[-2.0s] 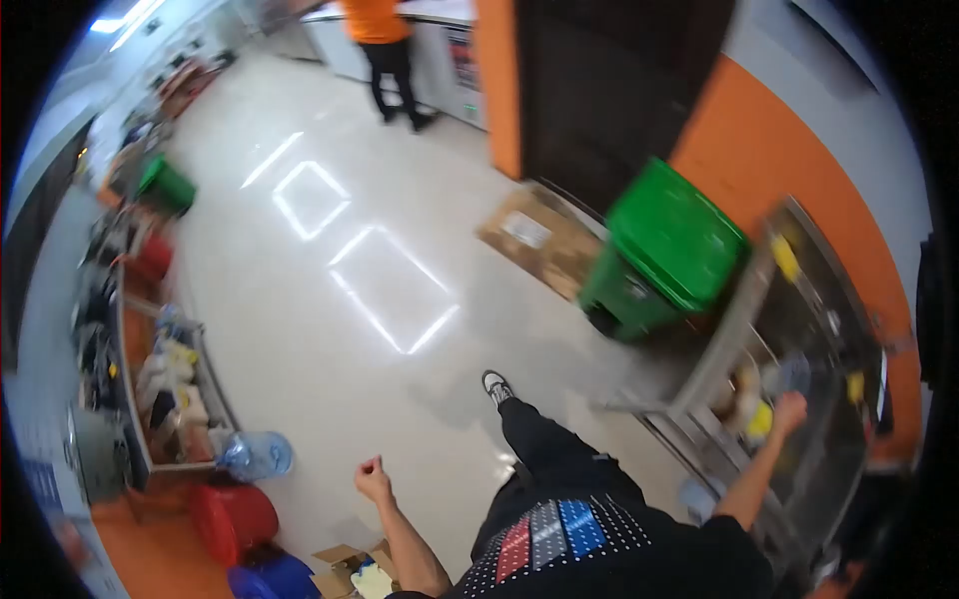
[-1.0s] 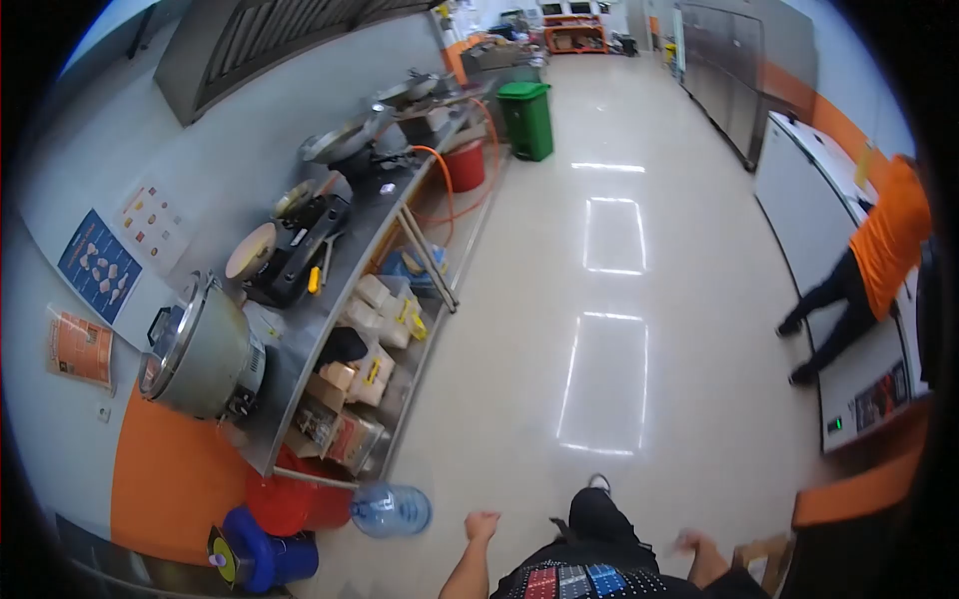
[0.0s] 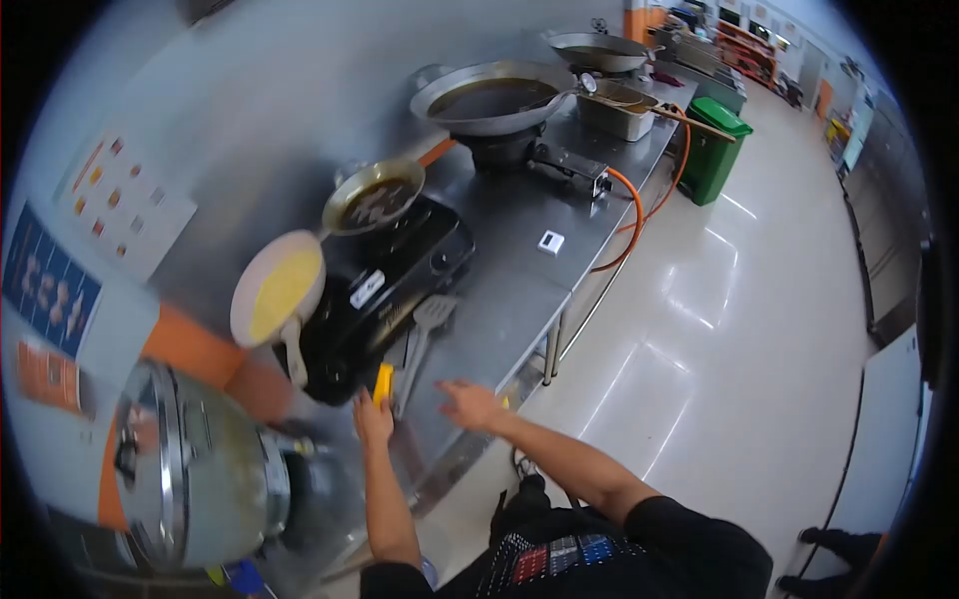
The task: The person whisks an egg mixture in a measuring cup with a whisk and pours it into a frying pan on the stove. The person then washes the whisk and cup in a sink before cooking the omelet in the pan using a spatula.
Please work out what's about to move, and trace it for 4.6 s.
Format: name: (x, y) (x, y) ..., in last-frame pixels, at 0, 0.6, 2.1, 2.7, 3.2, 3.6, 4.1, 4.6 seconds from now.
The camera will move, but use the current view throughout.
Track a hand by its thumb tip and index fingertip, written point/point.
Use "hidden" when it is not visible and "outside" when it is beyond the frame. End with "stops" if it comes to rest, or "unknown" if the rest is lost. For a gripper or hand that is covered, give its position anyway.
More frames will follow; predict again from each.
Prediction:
yellow-handled knife: (388, 373) (461, 378) (721, 100) (673, 92) hidden hidden hidden hidden
gray slotted spatula: (421, 344) (502, 316) (769, 272) (766, 287) (710, 343) (645, 395) (526, 498) (304, 279)
left hand: (381, 398)/(364, 388) (462, 439)/(452, 420) (736, 115)/(726, 112) (688, 95)/(682, 96) (783, 306)/(778, 311) (720, 389)/(715, 389) (643, 546)/(646, 539) (281, 424)/(293, 413)
right hand: (445, 407)/(444, 382) (530, 359)/(528, 338) (761, 273)/(765, 283) (757, 284)/(761, 298) (682, 340)/(674, 344) (646, 370)/(637, 379) (553, 463)/(537, 469) (351, 270)/(334, 259)

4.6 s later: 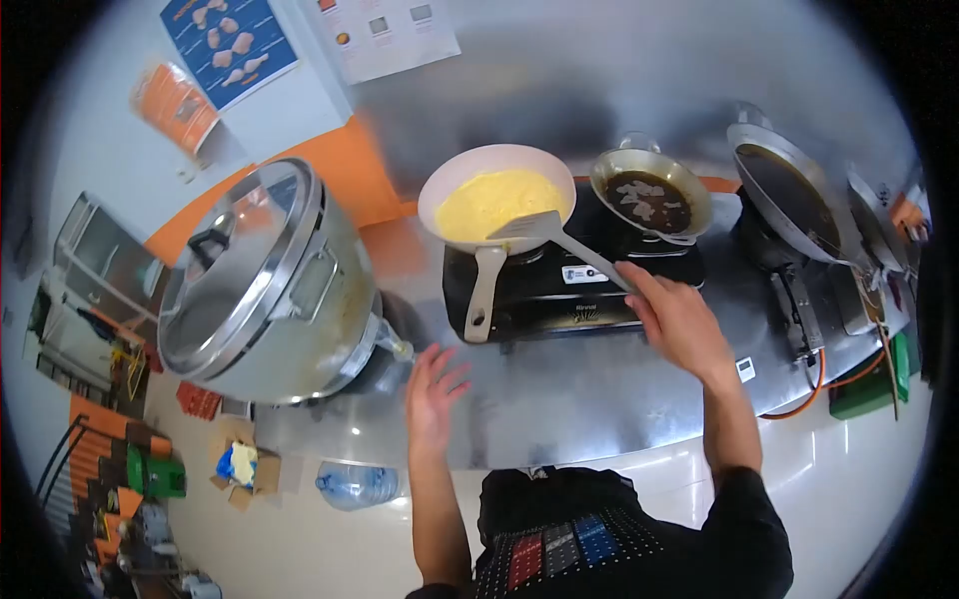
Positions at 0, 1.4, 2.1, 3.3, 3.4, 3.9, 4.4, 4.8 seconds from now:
gray slotted spatula: (565, 241) (488, 181) (471, 178) (459, 181) (473, 172) (510, 206) (479, 174) (465, 168)
left hand: (419, 360)/(434, 347) (487, 306)/(497, 295) (491, 308)/(501, 297) stops
right hand: (640, 302)/(631, 270) (559, 190)/(545, 174) (504, 201)/(493, 188) (490, 196)/(495, 190) (501, 188)/(505, 183) (557, 201)/(546, 195) (514, 197)/(504, 185) (496, 153)/(498, 151)

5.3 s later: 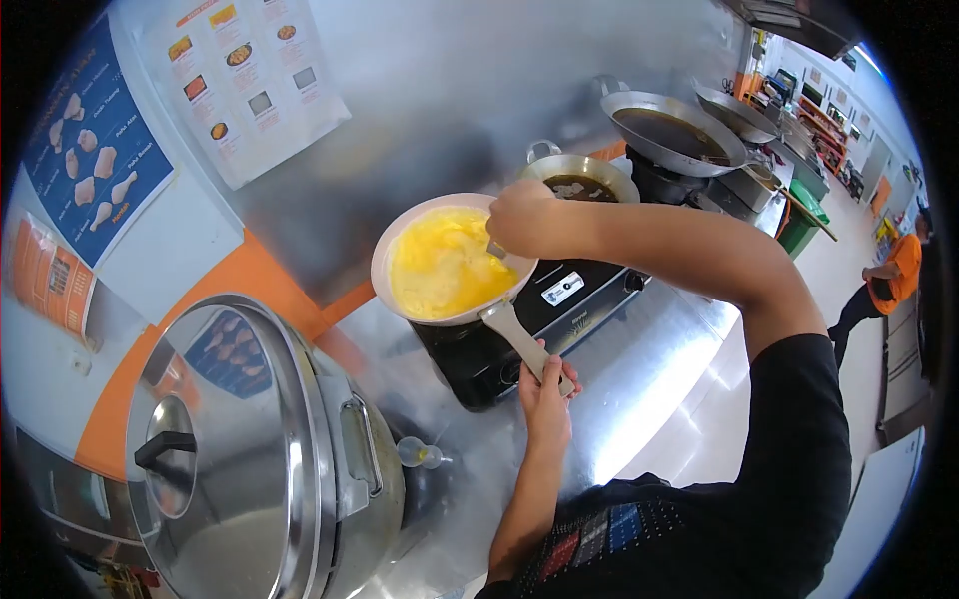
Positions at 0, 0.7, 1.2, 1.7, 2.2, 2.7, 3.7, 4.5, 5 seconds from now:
gray slotted spatula: (498, 249) (469, 188) (500, 238) (472, 217) (487, 254) (472, 219) (436, 243) (558, 257) (488, 237)
pinkish-beige frying pan: (454, 262) (459, 257) (460, 256) (460, 257) (458, 258) (458, 258) (462, 260) (481, 252) (499, 251)
right hand: (517, 236)/(516, 232) (525, 173)/(514, 172) (559, 235)/(554, 235) (521, 201)/(513, 204) (534, 272)/(534, 270) (524, 210)/(517, 208) (477, 264)/(475, 256) (606, 254)/(607, 246) (516, 257)/(512, 253)

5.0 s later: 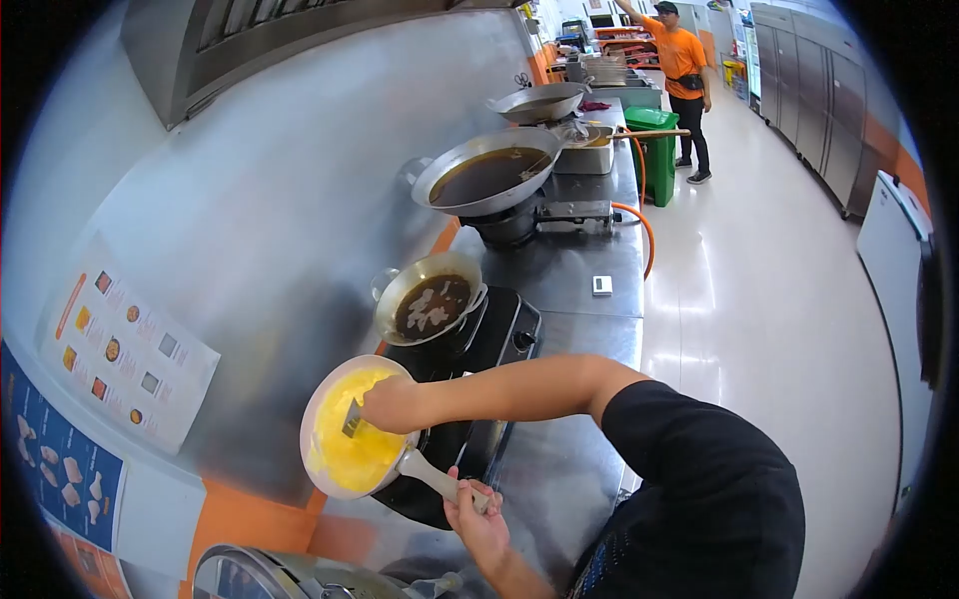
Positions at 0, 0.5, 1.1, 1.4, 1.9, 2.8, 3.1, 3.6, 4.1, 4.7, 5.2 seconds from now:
gray slotted spatula: (355, 415) (348, 400) (351, 425) (336, 407) (369, 456) (337, 455) (331, 470) (324, 409) (365, 435) (314, 440) (320, 422)
pinkish-beige frying pan: (363, 428) (356, 432) (343, 441) (343, 443) (346, 444) (344, 450) stops
right hand: (386, 416)/(383, 414) (373, 366)/(362, 369) (390, 421)/(372, 417) (373, 386)/(368, 383) (416, 416)/(404, 414) (378, 427)/(374, 420) (375, 466)/(368, 460) (351, 383)/(347, 380) (413, 422)/(402, 420) (309, 410)/(306, 412) (341, 456)/(339, 454)

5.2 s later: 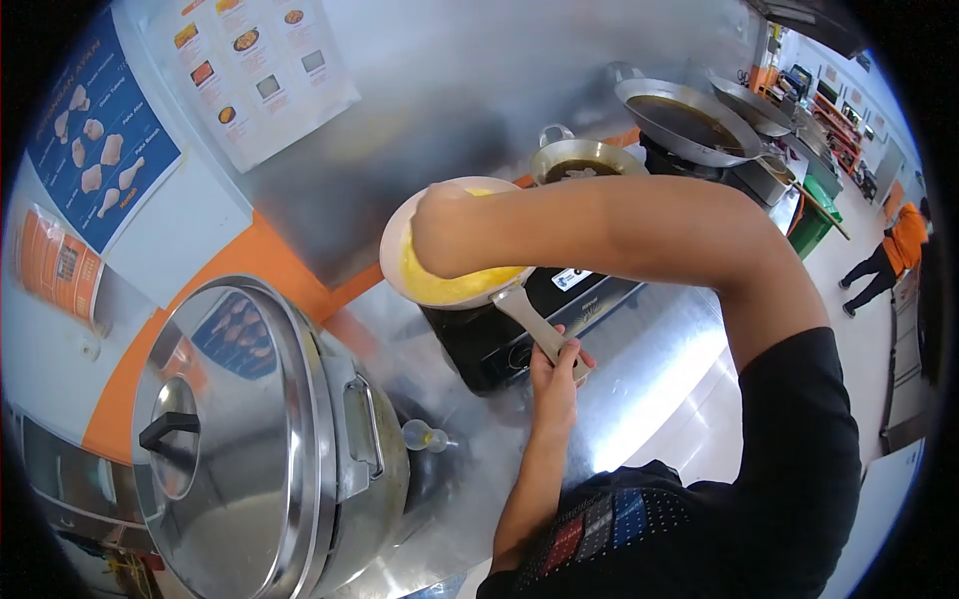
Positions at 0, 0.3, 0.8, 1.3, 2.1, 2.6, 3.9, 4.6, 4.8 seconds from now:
gray slotted spatula: (471, 199) (477, 194) (484, 187) (516, 187) (522, 180) (519, 211) (472, 216) (528, 247) (493, 235)
right hand: (461, 247)/(456, 245) (498, 222)/(500, 220) (526, 182)/(530, 182) (561, 194)/(563, 194) (584, 160)/(578, 161) (576, 220)/(567, 216) (520, 239)/(514, 234) (597, 237)/(569, 231) (548, 251)/(527, 239)

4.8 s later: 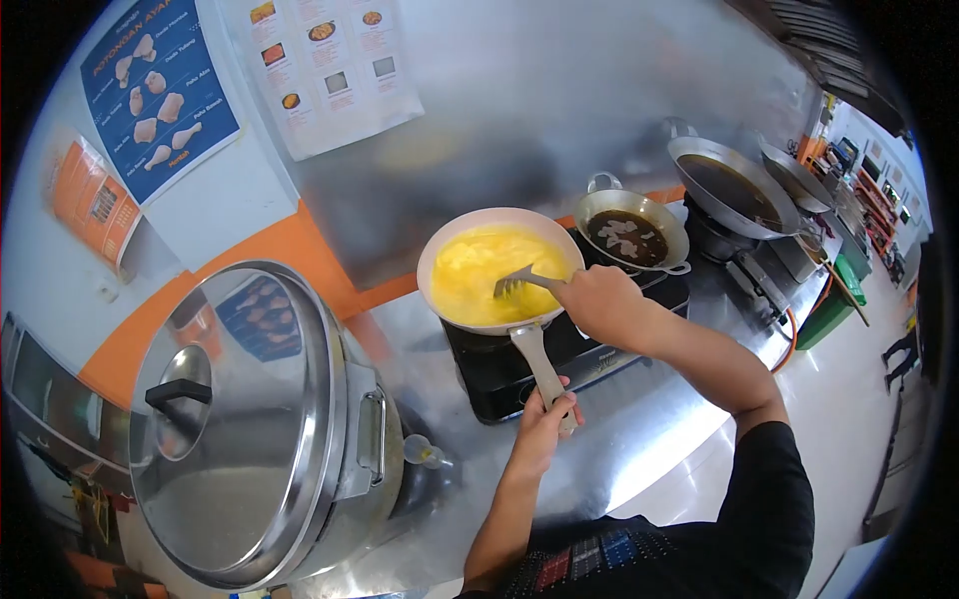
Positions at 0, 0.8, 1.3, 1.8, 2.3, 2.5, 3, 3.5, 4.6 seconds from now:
gray slotted spatula: (530, 279) (557, 255) (495, 292) (492, 246) (558, 271) (522, 303) (493, 247) (571, 290) (531, 271)
right hand: (579, 304)/(561, 288) (644, 236)/(633, 228) (560, 300)/(555, 291) (532, 272)/(530, 265) (638, 270)/(631, 260) (590, 307)/(585, 297) (528, 270)/(527, 264) (638, 278)/(627, 274) (561, 242)/(556, 240)

